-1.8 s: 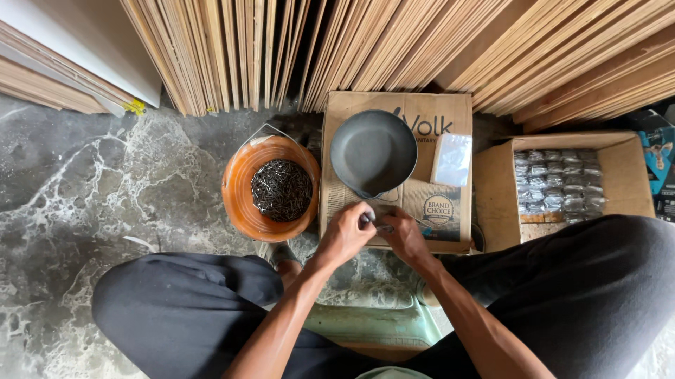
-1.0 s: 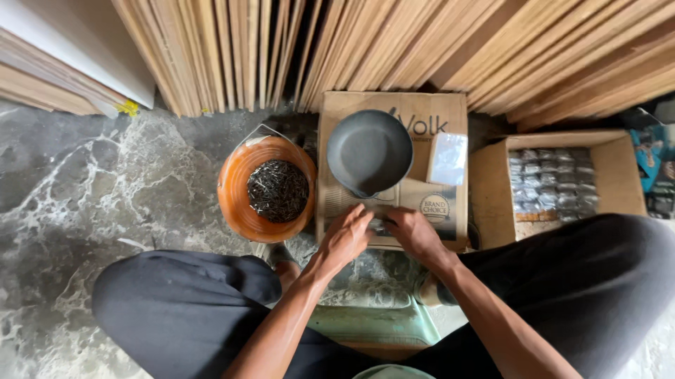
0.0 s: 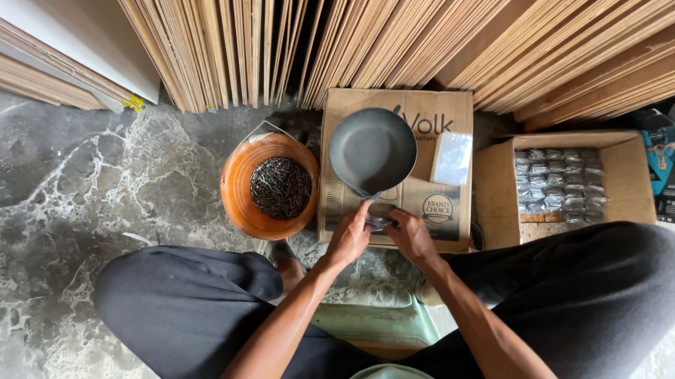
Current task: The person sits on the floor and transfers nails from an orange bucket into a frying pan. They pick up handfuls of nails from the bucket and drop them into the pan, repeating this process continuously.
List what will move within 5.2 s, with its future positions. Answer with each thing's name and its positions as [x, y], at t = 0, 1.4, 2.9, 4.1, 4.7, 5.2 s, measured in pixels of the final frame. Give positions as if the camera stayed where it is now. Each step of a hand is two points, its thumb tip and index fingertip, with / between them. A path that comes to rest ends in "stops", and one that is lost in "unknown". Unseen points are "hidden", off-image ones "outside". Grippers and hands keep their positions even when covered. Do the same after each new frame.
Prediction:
metal stapler with teal ends: hidden [409, 219] [394, 221] [411, 225] hidden hidden
left hand: [370, 230]/[377, 202] [373, 219]/[374, 214] [367, 227]/[375, 212] [371, 227]/[369, 224] stops

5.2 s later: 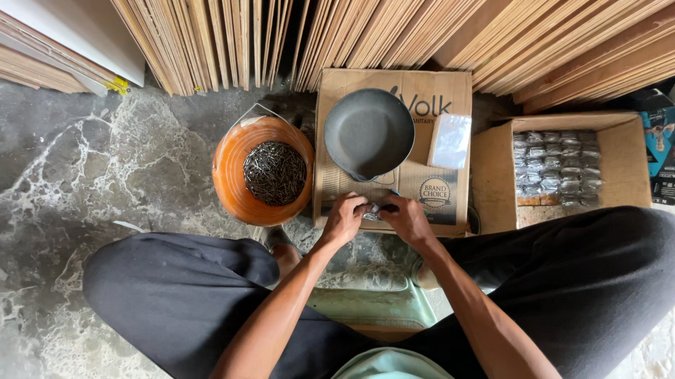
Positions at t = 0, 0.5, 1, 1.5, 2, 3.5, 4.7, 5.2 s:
right hand: [380, 209]/[380, 200] [383, 210]/[379, 197] [375, 211]/[374, 206] [379, 210]/[378, 202] [379, 211]/[376, 202] [387, 210]/[385, 200] [381, 226]/[385, 210] [379, 227]/[384, 211]

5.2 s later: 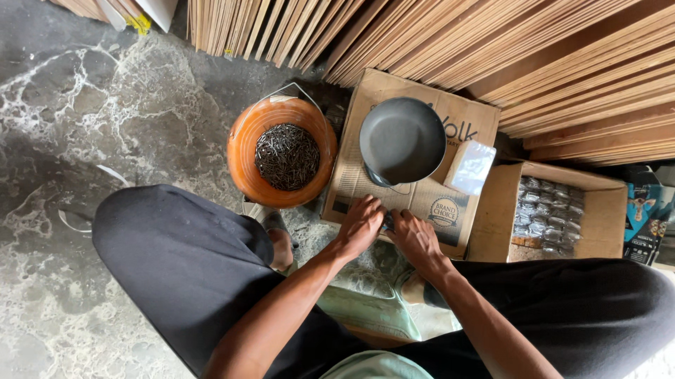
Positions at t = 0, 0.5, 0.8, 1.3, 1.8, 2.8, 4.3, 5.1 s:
small clear bag of nails: [387, 220] [389, 221] [389, 220] [389, 219] [413, 218] [574, 247] hidden hidden
small green staple box: hidden hidden hidden hidden hidden [515, 217] [510, 226] [91, 190]
left hand: [377, 217]/[382, 216] [382, 226]/[388, 216] [382, 218]/[384, 221] [374, 225]/[380, 218] [404, 223]/[412, 205] [565, 258]/[581, 243] [525, 221]/[536, 212] [442, 198]/[447, 192]
right hand: [388, 232]/[395, 218] [386, 229]/[394, 220] [387, 224]/[392, 221] [415, 214]/[422, 200] [408, 229]/[410, 212] [566, 249]/[560, 256] [521, 209]/[520, 205] [446, 207]/[443, 200]

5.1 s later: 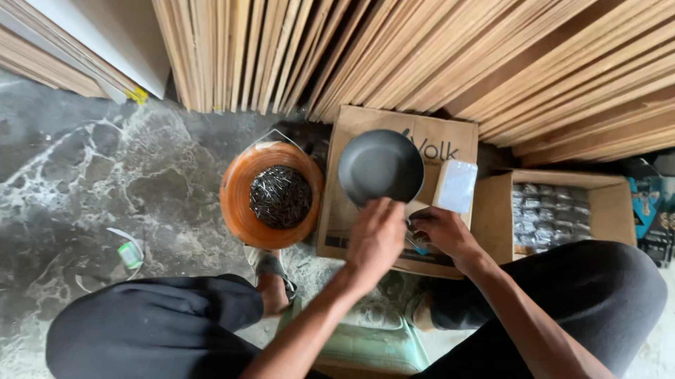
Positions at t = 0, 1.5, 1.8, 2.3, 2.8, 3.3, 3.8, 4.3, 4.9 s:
handful of nails: hidden hidden hidden hidden hidden hidden [325, 193] [370, 191] [329, 226]
left hand: [398, 218]/[403, 211] [277, 221]/[279, 208] [278, 216]/[281, 214] [277, 217]/[280, 211] [279, 219]/[289, 213] [268, 210]/[277, 203] [321, 211]/[325, 195] [278, 219]/[278, 213] [284, 203]/[288, 197]
right hand: [415, 224]/[413, 216] [294, 231]/[292, 223] [291, 227]/[289, 221] [299, 229]/[295, 223] [295, 223]/[296, 226] [294, 224]/[297, 225] [332, 188]/[327, 191] [377, 191]/[370, 187] [330, 230]/[325, 224]

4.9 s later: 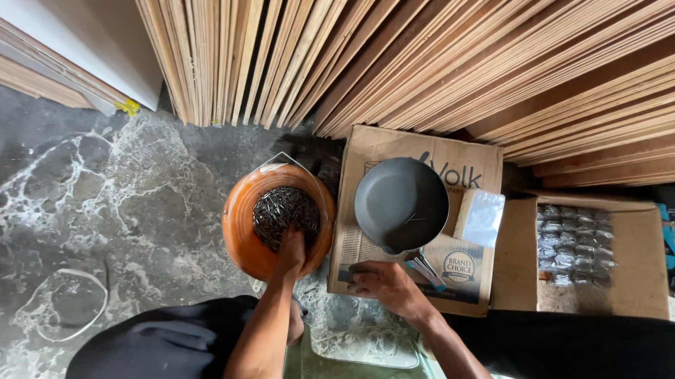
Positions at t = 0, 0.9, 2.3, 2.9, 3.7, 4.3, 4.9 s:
handful of nails: [353, 276] [347, 288] [347, 269] [346, 269] [363, 251] [395, 236] [355, 265]
left hand: [297, 233]/[300, 224] [288, 242]/[287, 231] [296, 248]/[298, 241] [295, 248]/[301, 246] [344, 243]/[350, 234] [298, 247]/[299, 235] [299, 254]/[302, 241]
right hand: [355, 282]/[348, 271] [342, 294]/[338, 285] [352, 265]/[344, 255] [348, 263]/[343, 254] [375, 233]/[358, 248] [401, 232]/[395, 226] [358, 262]/[349, 254]

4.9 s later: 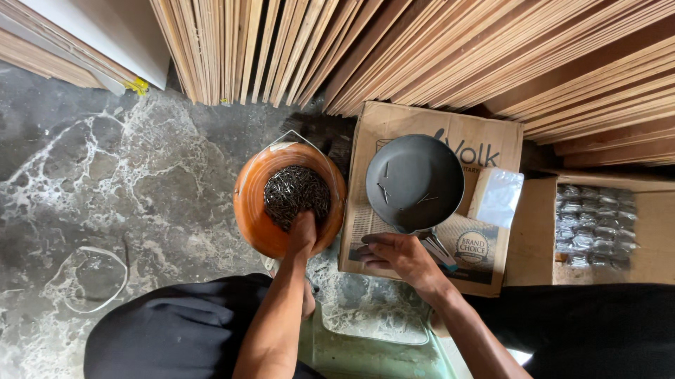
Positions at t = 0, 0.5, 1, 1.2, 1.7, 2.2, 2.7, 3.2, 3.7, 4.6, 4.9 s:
handful of nails: [366, 251] [366, 252] [360, 263] [367, 258] [390, 230] [414, 212] [379, 216] [350, 252] [352, 253] [353, 258] [359, 267]
left hand: [309, 238]/[313, 225] [312, 228]/[313, 225] [307, 206]/[304, 207] [331, 210]/[332, 208] [381, 247]/[389, 243] [313, 218]/[313, 212] [302, 227]/[304, 225] [308, 231]/[309, 233] [306, 222]/[309, 234] [305, 227]/[307, 230] [298, 242]/[292, 221]
right hand: [370, 247]/[360, 239] [371, 248]/[362, 239] [366, 260]/[359, 255] [372, 249]/[359, 249] [396, 223]/[388, 220] [418, 208]/[416, 204] [372, 221]/[370, 206] [350, 254]/[341, 245] [351, 255]/[342, 247] [350, 260]/[342, 253] [349, 273]/[348, 268]

